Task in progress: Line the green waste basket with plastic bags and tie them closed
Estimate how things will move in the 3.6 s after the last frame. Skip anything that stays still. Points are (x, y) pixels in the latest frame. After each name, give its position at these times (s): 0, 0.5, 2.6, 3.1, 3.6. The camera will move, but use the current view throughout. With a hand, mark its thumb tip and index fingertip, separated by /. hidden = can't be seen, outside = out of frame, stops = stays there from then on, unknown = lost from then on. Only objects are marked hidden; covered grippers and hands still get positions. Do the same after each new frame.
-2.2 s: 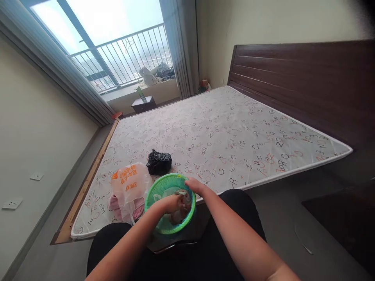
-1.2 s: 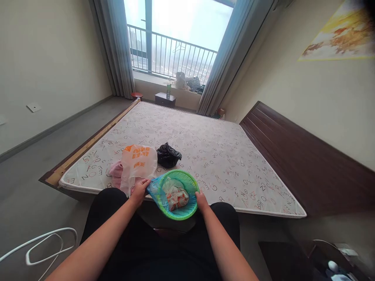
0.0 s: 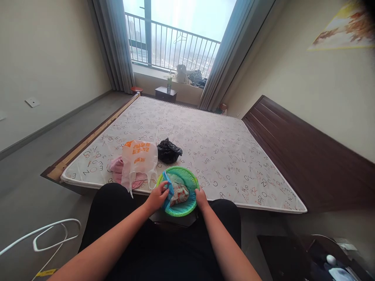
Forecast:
left hand: (169, 190)/(170, 184) (164, 182)/(163, 180) (161, 179)/(161, 178) stops

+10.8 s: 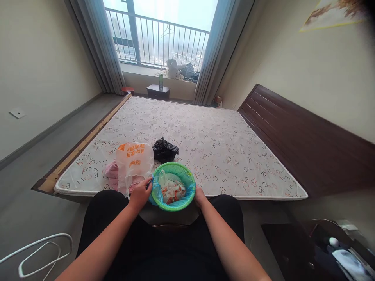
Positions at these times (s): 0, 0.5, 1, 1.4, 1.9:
green waste basket: (173, 187) (175, 189) (177, 192) (176, 178) (176, 178)
blue drawstring trash bag: (172, 189) (174, 192) (180, 193) (182, 192) (176, 184)
right hand: (189, 184)/(187, 184) (199, 181)/(198, 182) (196, 186)/(197, 186) (196, 188)/(197, 187) unknown

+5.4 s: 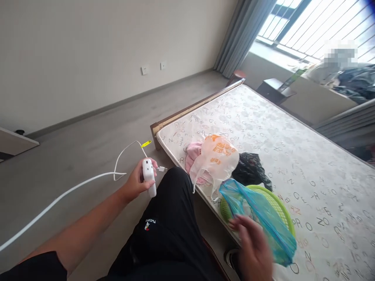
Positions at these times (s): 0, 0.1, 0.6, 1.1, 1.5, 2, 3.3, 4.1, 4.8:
white power bank: (149, 177) (161, 190) (216, 259) (225, 273) (222, 270) (218, 273) outside (195, 250) (206, 265)
white charging cable with yellow tag: (116, 172) (125, 196) hidden hidden hidden outside outside outside outside
left hand: (155, 180)/(154, 164) (168, 196)/(166, 172) outside/(229, 241) outside/(236, 257) outside/(235, 265) outside/(227, 271) outside (209, 245)/(193, 219) unknown
right hand: (240, 226)/(236, 217) (211, 214)/(207, 200) (271, 251)/(255, 233) outside outside (242, 276)/outside outside (191, 279)/(196, 240) outside/(202, 250)

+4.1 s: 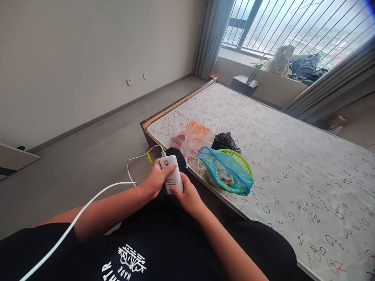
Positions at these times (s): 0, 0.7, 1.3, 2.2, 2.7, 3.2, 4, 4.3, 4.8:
white power bank: (172, 175) (177, 178) (168, 181) (120, 212) (140, 206) (141, 205) (142, 204) (141, 203) hidden
white charging cable with yellow tag: (130, 178) (115, 188) (102, 197) (48, 260) (82, 246) (85, 240) (90, 232) stops
right hand: (171, 190)/(174, 174) (182, 181)/(177, 176) (173, 186)/(170, 181) (169, 181)/(168, 180) (170, 184)/(168, 181) (164, 189)/(163, 186) (152, 187)/(149, 188) (151, 184)/(150, 186) (152, 181)/(151, 182)

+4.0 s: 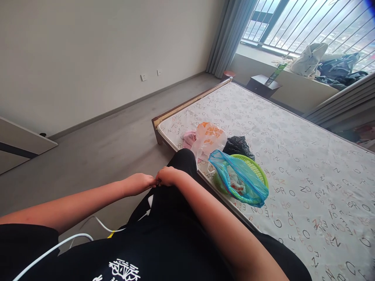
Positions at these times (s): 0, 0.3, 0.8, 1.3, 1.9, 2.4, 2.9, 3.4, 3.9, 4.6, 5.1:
blue drawstring trash bag: (240, 179) (240, 179) (240, 179) (240, 179) (240, 179) (240, 179) (237, 177) (242, 180) (246, 185) (247, 187) (261, 177)
left hand: (156, 187)/(155, 188) (151, 191)/(146, 195) (139, 213)/(136, 217) (143, 211)/(134, 216) (148, 191)/(140, 193) (165, 185)/(162, 182) (226, 157)/(218, 154) (219, 158)/(212, 157) (236, 171)/(238, 167) (240, 171)/(240, 171) (244, 131)/(239, 129)
right hand: (161, 186)/(157, 186) (160, 182)/(158, 183) (161, 179)/(160, 180) (163, 193)/(162, 185) (169, 198)/(166, 184) (241, 202)/(236, 196) (260, 197)/(261, 195) (284, 209)/(278, 206) (245, 199)/(245, 202) (251, 206)/(251, 209) (304, 211)/(300, 207)

